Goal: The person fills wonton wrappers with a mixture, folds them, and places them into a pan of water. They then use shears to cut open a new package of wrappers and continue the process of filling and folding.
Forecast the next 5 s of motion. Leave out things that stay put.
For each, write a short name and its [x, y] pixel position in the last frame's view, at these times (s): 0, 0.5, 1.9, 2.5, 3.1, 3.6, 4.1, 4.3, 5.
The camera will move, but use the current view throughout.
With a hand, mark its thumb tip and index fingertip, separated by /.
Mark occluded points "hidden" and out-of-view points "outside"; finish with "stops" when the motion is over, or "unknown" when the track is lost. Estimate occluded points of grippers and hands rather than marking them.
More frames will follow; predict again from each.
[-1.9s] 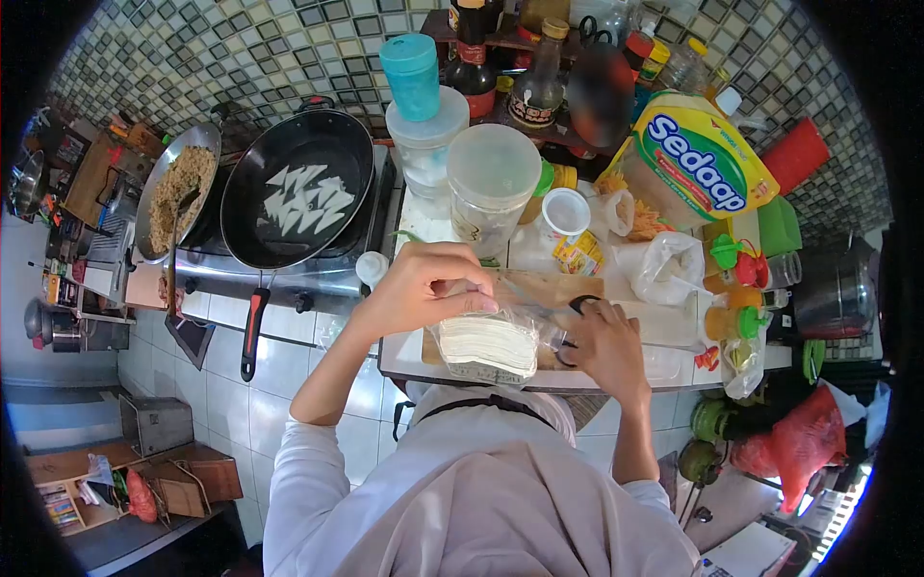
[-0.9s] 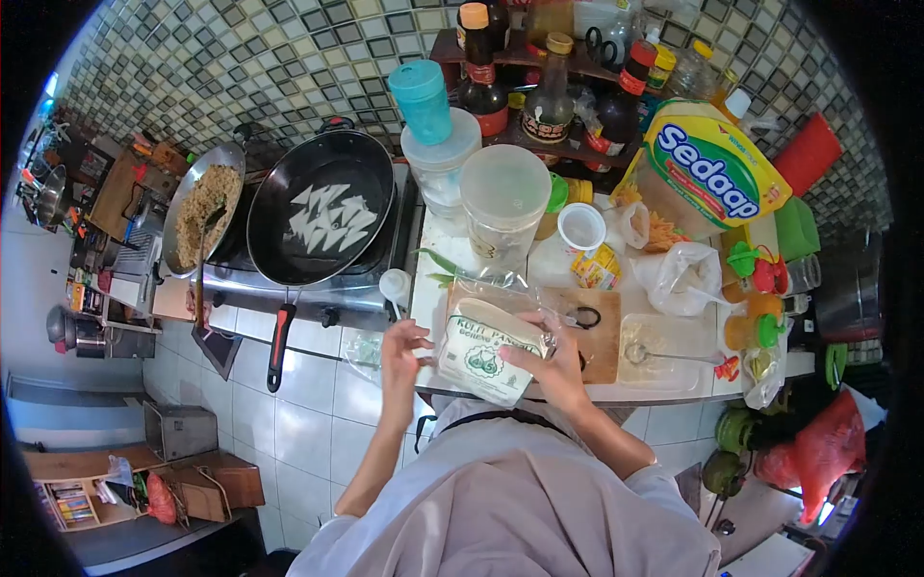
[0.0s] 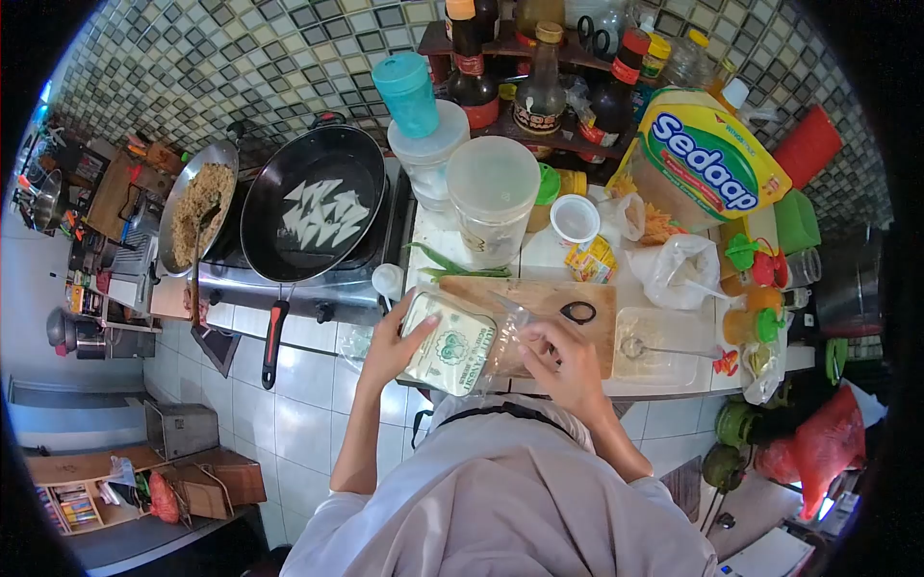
plastic package of wonton wrappers: [450, 343] [477, 322] [471, 321] stops
left hand: [436, 318]/[426, 292] [505, 382]/[498, 323] [474, 382]/[471, 340] [480, 370]/[474, 343] [478, 365]/[475, 341] [477, 363]/[475, 339] [486, 374]/[480, 337] [483, 371]/[476, 332] [478, 369]/[473, 330]
right hand: [522, 351]/[529, 329] [517, 354]/[526, 343] [509, 361]/[505, 353] [498, 349]/[502, 343] [505, 354]/[507, 342] [505, 363]/[502, 347] stops

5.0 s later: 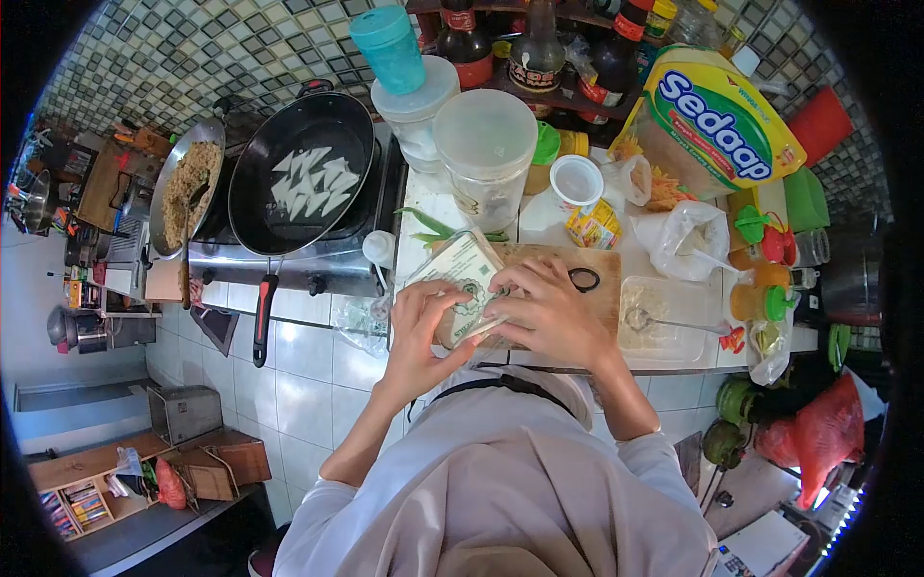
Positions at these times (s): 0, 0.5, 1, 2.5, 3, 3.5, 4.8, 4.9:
small stack of wonton wrappers: hidden hidden hidden hidden hidden [550, 349] [575, 301] [575, 301]
left hand: [473, 340]/[466, 299] [474, 341]/[467, 297] [476, 343]/[467, 298] [472, 339]/[466, 296] [462, 335]/[456, 300] [459, 334]/[455, 301] [453, 301]/[424, 284] [454, 304]/[421, 287]
right hand: [500, 334]/[497, 316] [501, 339]/[496, 315] [501, 333]/[495, 316] [497, 333]/[496, 321] [508, 339]/[494, 329] [575, 335]/[581, 318] [593, 278]/[594, 260] [591, 279]/[593, 263]

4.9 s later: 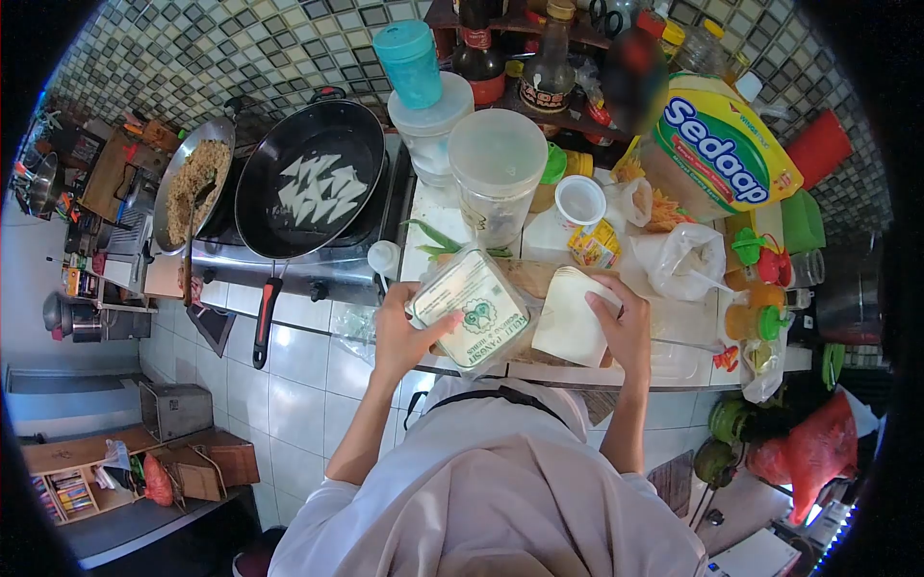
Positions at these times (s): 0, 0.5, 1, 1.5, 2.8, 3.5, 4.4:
plastic package of wonton wrappers: [472, 310] [414, 323] [330, 360] [362, 329] [362, 330] [350, 331] [352, 329]
small stack of wonton wrappers: [575, 317] [573, 317] [573, 317] [571, 317] [555, 323] [555, 323] [550, 333]
left hand: [458, 316]/[425, 298] [382, 318]/[388, 304] [299, 360]/[315, 347] [341, 329]/[354, 319] [362, 342]/[374, 347] [345, 347]/[355, 344] [363, 334]/[341, 310]
right hand: [591, 296]/[594, 281] [590, 294]/[595, 279] [591, 293]/[593, 277] [591, 295]/[594, 279] [573, 303]/[572, 288] [573, 302]/[571, 286] [564, 321]/[559, 303]

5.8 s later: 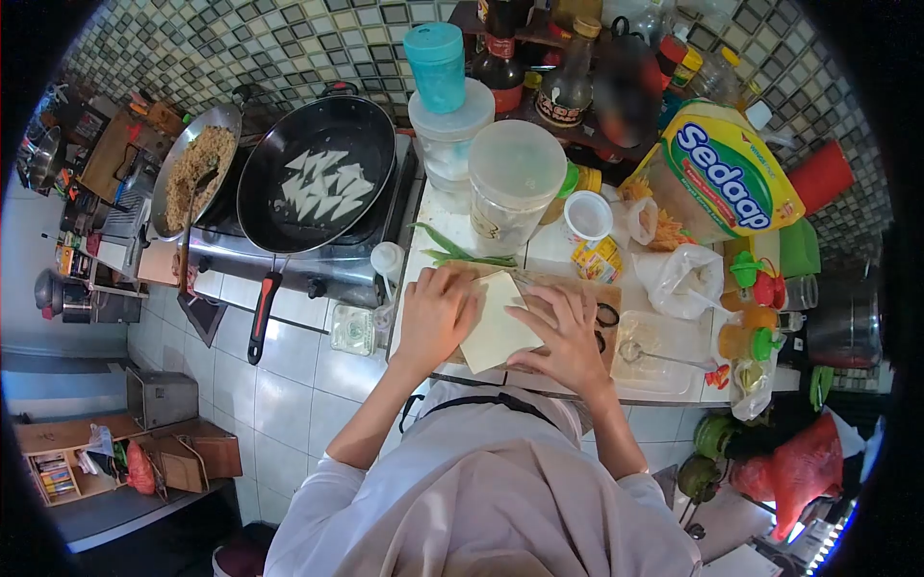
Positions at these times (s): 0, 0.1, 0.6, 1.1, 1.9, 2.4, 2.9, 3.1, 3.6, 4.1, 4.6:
left hand: [474, 298]/[469, 274] [476, 303]/[471, 279] [479, 296]/[478, 275] [476, 295]/[476, 274] [495, 307]/[492, 282] [475, 310]/[464, 277] [468, 318]/[479, 304] [465, 319]/[474, 313] [464, 335]/[471, 323] [463, 327]/[472, 314] [459, 331]/[470, 303]
right hand: [514, 363]/[515, 311] [513, 360]/[514, 310] [512, 364]/[508, 333] [509, 360]/[503, 338] [508, 323]/[523, 276] [523, 315]/[520, 308] [520, 317]/[514, 309] [524, 322]/[514, 310] stops

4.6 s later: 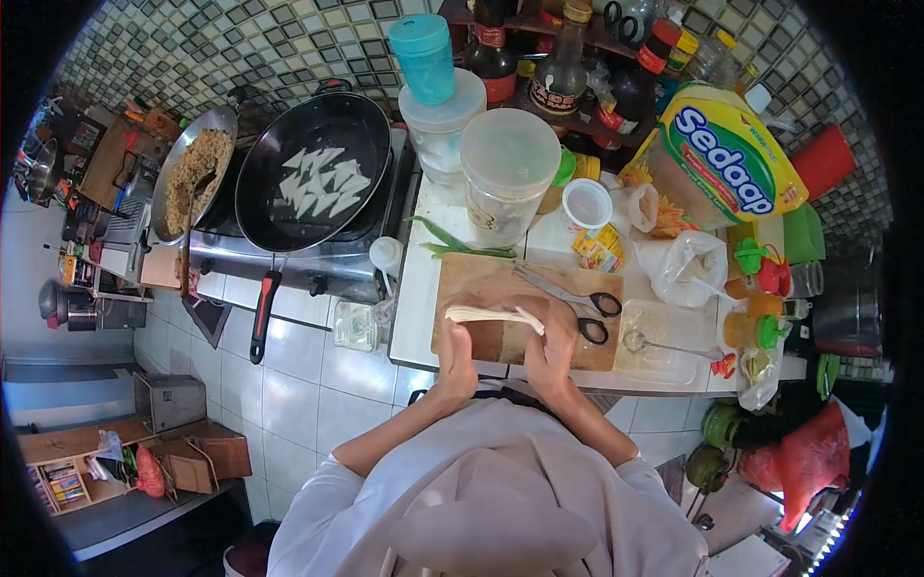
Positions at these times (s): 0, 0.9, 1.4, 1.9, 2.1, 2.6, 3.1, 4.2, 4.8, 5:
black-handled scissors: [573, 301] [573, 301] [576, 298] [576, 334] [573, 340] [554, 365] [475, 439] [454, 435] stops
small stack of wonton wrappers: [494, 316] [467, 327] [461, 330] [457, 333] [457, 333] [459, 334] [460, 335] [457, 349] [458, 353] [459, 356]
left hand: [457, 325]/[469, 295] [439, 324]/[444, 312] [433, 331]/[433, 332] [431, 351]/[427, 350] [434, 353]/[426, 349] [435, 360]/[435, 359] [441, 365]/[449, 371] [439, 378]/[448, 381] stops
right hand: [521, 319]/[515, 303] [523, 327]/[492, 312] [595, 340]/[599, 312] [598, 365]/[603, 335] [598, 370]/[599, 338] [583, 390]/[585, 349] [495, 471]/[503, 432] [481, 452]/[484, 426] stops

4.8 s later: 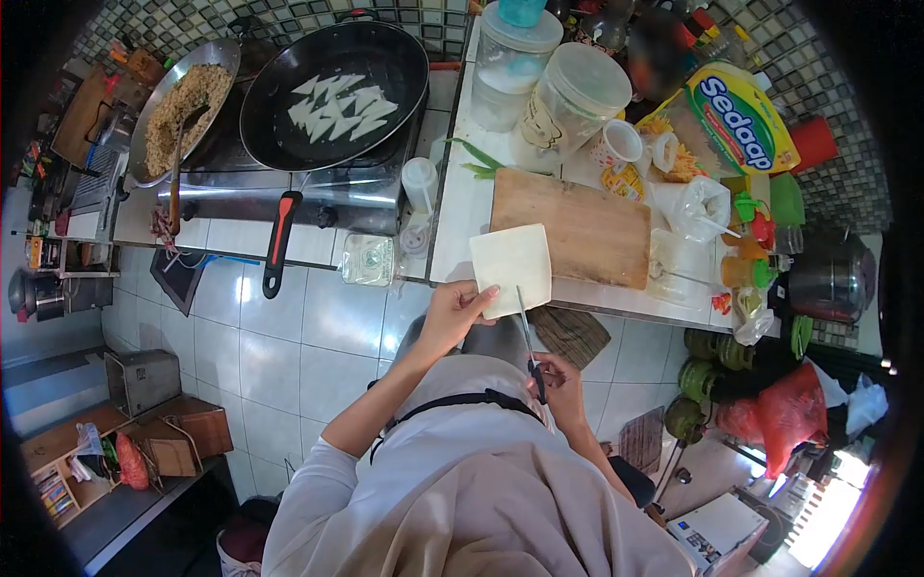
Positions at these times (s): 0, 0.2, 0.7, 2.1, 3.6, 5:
black-handled scissors: [530, 352] [529, 349] [529, 336] [524, 307] [527, 282] [579, 292]
small stack of wonton wrappers: [511, 270] [513, 272] [513, 271] [510, 255] [508, 251] [537, 243]
left hand: [494, 288]/[501, 291] [497, 293]/[502, 294] [498, 291]/[505, 294] [498, 276]/[500, 289] [495, 270]/[500, 278] [534, 254]/[538, 271]
right hand: [528, 382]/[528, 355] [526, 378]/[528, 349] [527, 367]/[529, 343] [514, 340]/[523, 315] [513, 308]/[529, 304] [562, 313]/[563, 303]

